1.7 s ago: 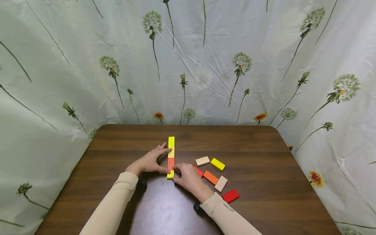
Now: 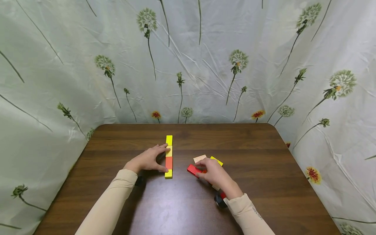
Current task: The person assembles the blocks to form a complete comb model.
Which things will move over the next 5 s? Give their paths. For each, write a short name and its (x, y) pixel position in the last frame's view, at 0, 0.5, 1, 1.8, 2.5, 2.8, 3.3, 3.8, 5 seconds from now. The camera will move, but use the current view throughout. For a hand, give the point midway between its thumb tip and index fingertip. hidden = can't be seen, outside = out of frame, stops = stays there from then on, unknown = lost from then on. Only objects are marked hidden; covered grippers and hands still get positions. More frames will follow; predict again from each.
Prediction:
red block: (195, 171) (194, 171) (192, 174) (191, 175) (188, 175) (184, 177) (177, 182) (174, 185) (170, 184)
right hand: (194, 172) (192, 177) (192, 180) (192, 177) (188, 177) (184, 179) (177, 184) (173, 188) (169, 187)

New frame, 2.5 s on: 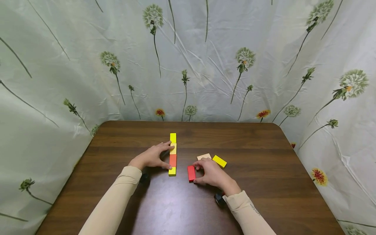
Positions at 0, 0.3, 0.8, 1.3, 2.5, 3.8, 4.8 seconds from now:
red block: (192, 173) (188, 175) (181, 180) (177, 183) (174, 182) stops
right hand: (192, 175) (188, 177) (181, 182) (177, 186) (173, 185) stops

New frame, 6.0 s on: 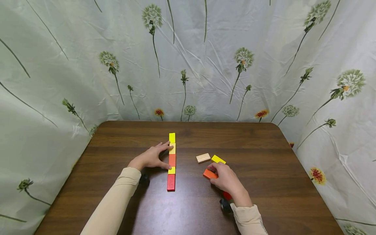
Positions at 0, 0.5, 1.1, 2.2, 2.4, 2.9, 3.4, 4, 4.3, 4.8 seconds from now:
orange block: (211, 175) (209, 176) (203, 177) (198, 180) (198, 181) (195, 183) (187, 191) (173, 203) (171, 202) (170, 201)
right hand: (209, 176) (206, 177) (199, 178) (198, 183) (198, 184) (195, 186) (187, 194) (172, 207) (171, 205) (169, 204)

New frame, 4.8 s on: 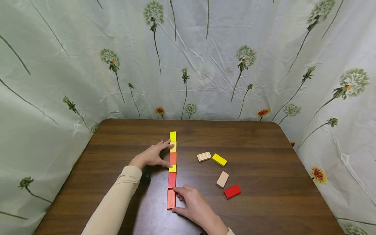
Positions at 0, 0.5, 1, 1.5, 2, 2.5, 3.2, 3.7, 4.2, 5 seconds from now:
left hand: (171, 156) (171, 156) (172, 156) (171, 156) (172, 156) (171, 156) (171, 147) (171, 147) (168, 143) (168, 141)
right hand: (170, 203) (169, 202) (169, 201) (169, 201) (169, 200) (169, 201) (170, 201) (170, 200) (169, 201) (179, 183)

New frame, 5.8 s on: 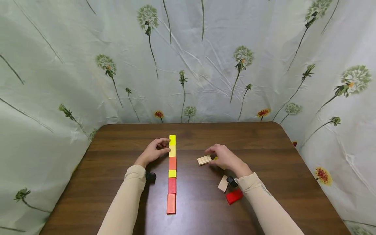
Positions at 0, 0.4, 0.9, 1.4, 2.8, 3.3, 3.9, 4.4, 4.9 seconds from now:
striped natural wood block: (204, 160) (205, 160) (202, 156) (197, 146) (186, 137) (182, 138) stops
right hand: (205, 159) (205, 160) (203, 157) (198, 148) (188, 139) (184, 139) (183, 139) (186, 139) (192, 142)

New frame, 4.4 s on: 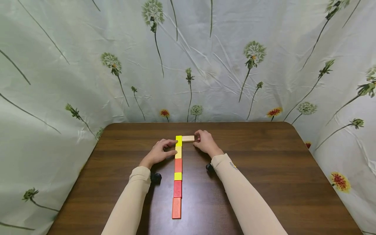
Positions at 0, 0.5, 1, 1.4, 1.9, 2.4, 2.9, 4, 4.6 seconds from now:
yellow block: (228, 166) (228, 166) (228, 166) (228, 166) (228, 166) (228, 167) (228, 167) (226, 161) (225, 158)
right hand: (192, 139) (198, 143) (204, 146) (209, 150) (215, 156) (220, 160) (220, 161) (218, 159) (225, 159)

